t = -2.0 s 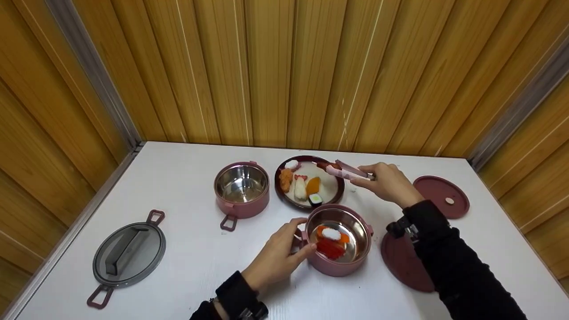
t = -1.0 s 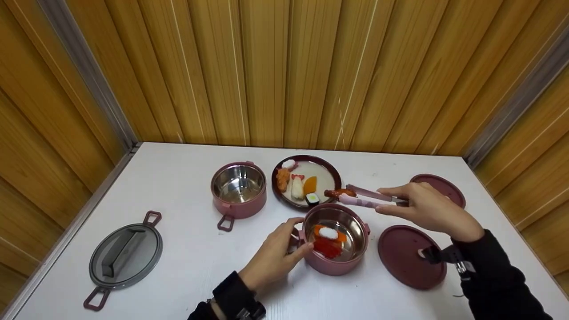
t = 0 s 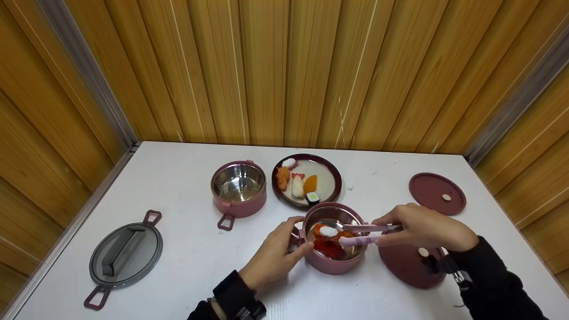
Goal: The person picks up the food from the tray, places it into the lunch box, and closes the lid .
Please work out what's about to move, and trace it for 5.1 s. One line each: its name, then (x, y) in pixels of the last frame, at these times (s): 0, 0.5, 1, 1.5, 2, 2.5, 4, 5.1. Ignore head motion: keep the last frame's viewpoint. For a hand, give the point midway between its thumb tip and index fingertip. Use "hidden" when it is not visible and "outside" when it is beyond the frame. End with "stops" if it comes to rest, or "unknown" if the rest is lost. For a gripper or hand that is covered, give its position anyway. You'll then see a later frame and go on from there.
pink food tongs: (366, 235) (367, 236) (366, 237) (365, 237) (363, 232) (358, 212) (334, 177) (323, 181)
brown toy meat piece: (346, 236) (347, 239) (348, 249) stops
right hand: (378, 238) (379, 240) (376, 244) (376, 246) (375, 237) (370, 217) (342, 184) (334, 193)

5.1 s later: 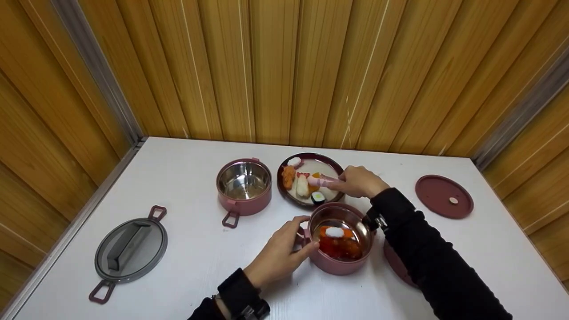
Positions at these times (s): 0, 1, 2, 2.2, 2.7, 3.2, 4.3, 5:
pink food tongs: (329, 181) (326, 178) (332, 177) (334, 175) (340, 171) (354, 170) (367, 204) (362, 218)
yellow-orange toy food slice: (315, 182) (310, 181) (314, 177) (317, 176) (322, 170) (332, 166) (344, 203) (340, 216)
right hand: (340, 193) (335, 187) (341, 181) (343, 180) (347, 176) (362, 175) (378, 211) (373, 225)

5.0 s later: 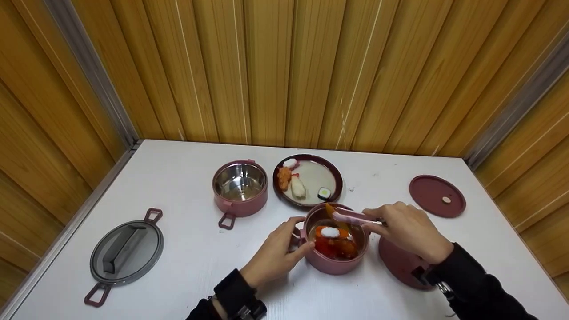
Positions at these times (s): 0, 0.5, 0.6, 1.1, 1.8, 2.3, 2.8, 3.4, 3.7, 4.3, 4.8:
pink food tongs: (357, 218) (352, 221) (352, 219) (351, 227) (349, 224) (343, 207) (328, 184) (309, 186) (304, 189) (313, 187) (320, 187)
right hand: (367, 224) (364, 227) (363, 226) (359, 234) (359, 232) (356, 215) (337, 195) (321, 193) (316, 198) (326, 199) (333, 197)

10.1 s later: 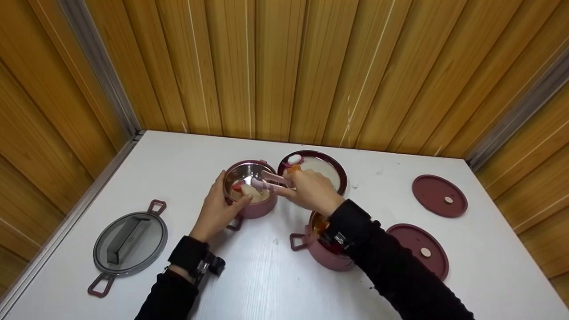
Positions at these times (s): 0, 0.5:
pink food tongs: (272, 182) (283, 172)
right hand: (286, 194) (293, 182)

